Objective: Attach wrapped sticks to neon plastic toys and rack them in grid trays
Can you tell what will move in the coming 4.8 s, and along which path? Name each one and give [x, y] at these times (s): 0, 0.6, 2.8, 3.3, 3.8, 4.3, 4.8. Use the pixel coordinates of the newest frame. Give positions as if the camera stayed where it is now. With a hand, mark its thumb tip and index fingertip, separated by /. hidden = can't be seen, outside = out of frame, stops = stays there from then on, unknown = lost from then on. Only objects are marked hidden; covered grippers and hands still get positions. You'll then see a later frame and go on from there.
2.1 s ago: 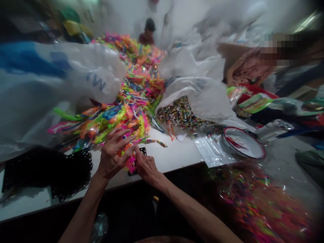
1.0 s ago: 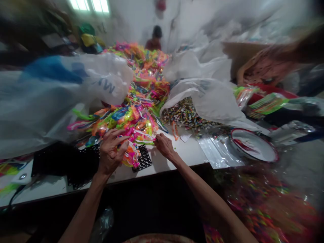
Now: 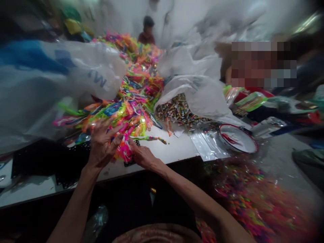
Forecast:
left hand: [121, 136]/[125, 127] [126, 144]/[130, 136] unknown
right hand: [136, 155]/[130, 139] [161, 152]/[159, 150] unknown

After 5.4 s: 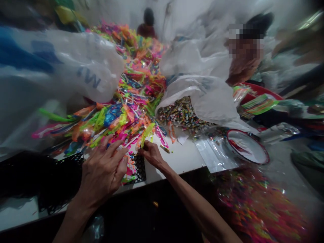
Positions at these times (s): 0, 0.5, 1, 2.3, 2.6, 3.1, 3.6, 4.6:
pink plastic toy: hidden hidden [160, 138] [152, 148] [155, 136] [150, 142] [135, 147] hidden
neon yellow plastic toy: hidden [150, 150] [150, 150] [150, 150] [150, 150] hidden hidden [157, 136]
left hand: [125, 160]/[129, 150] [127, 159]/[134, 139] [126, 158]/[133, 141] [127, 157]/[134, 141] [127, 157]/[133, 141] [126, 157]/[134, 140] stops
right hand: [140, 150]/[143, 152] [149, 144]/[147, 138] [157, 125]/[157, 126] [160, 158]/[160, 159] [156, 151]/[156, 150] [141, 156]/[139, 156] [144, 154]/[141, 153] [158, 154]/[157, 153]

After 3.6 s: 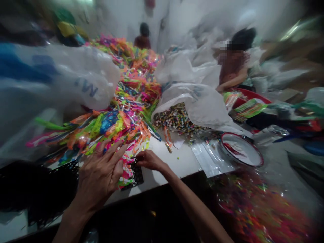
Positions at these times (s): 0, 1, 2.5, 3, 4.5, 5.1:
blue plastic toy: [154, 133] [154, 133] [149, 144] [147, 152] hidden hidden
right hand: [140, 159]/[137, 159] [154, 158]/[153, 158] [154, 146]/[151, 137] [158, 137]/[154, 139] unknown

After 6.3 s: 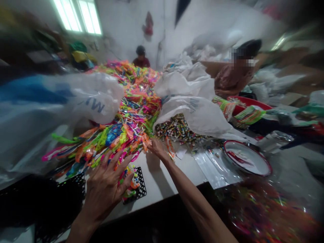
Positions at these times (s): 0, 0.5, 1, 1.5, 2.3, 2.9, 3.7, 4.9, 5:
orange plastic toy: [147, 142] [150, 167] [152, 174] [156, 170] [133, 189] hidden hidden hidden hidden
lime green plastic toy: hidden hidden hidden hidden [153, 138] [153, 138] [153, 150] [149, 148] [150, 149]
left hand: [129, 174]/[131, 155] [129, 174]/[132, 156] [129, 174]/[132, 157] [130, 173]/[132, 156] [129, 174]/[130, 155] [128, 173]/[130, 155] [128, 172]/[130, 154] [123, 175]/[129, 157] [120, 179]/[127, 160]
right hand: [150, 146]/[149, 143] [157, 163]/[156, 156] [165, 165]/[162, 165] [147, 186]/[146, 180] [169, 151]/[168, 149] [166, 140]/[166, 140] [157, 168]/[158, 167] [149, 167]/[149, 167] [150, 168]/[151, 169]

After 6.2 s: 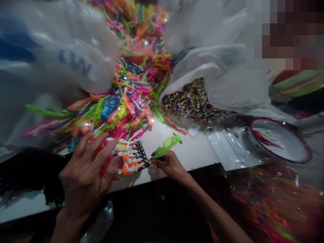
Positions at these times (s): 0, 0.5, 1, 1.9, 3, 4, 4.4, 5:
lime green plastic toy: [167, 146] [146, 162] [112, 184] [108, 188] stops
pink plastic toy: hidden hidden [136, 139] [132, 140] [105, 157] hidden hidden hidden
pink plastic toy: hidden hidden hidden hidden [124, 138] [129, 140] [108, 155] hidden
left hand: [114, 157]/[117, 139] [119, 152]/[123, 135] [90, 170]/[94, 152] [90, 165]/[95, 148] [87, 174]/[93, 158] [92, 171]/[97, 153] [93, 169]/[98, 149] [100, 169]/[104, 148]
right hand: [152, 159]/[152, 159] [150, 164]/[149, 168] [139, 170]/[134, 167] [148, 146]/[146, 145] [147, 137]/[144, 139] [135, 156]/[133, 151] [138, 149]/[131, 139] [164, 142]/[162, 142]

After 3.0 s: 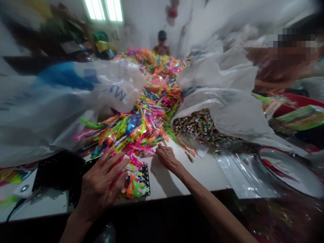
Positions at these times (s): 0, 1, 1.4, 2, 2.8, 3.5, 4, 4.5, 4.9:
pink plastic toy: [147, 150] [154, 150] [138, 160] hidden hidden hidden hidden hidden hidden
pink plastic toy: hidden hidden hidden [157, 158] [143, 163] hidden hidden hidden hidden
pink plastic toy: hidden hidden hidden hidden hidden [146, 156] [162, 163] [158, 158] [143, 165]
left hand: [121, 174]/[129, 160] [125, 172]/[132, 157] [126, 170]/[133, 154] [131, 171]/[136, 155] [131, 172]/[138, 154] [128, 176]/[135, 158] [133, 171]/[139, 154] stops
right hand: [160, 153]/[156, 154] [150, 169]/[148, 165] [152, 163]/[146, 153] [175, 159]/[173, 160] [150, 175]/[148, 176] [158, 156]/[155, 157] [168, 177]/[168, 176] [150, 175]/[151, 178] [149, 175]/[148, 175]

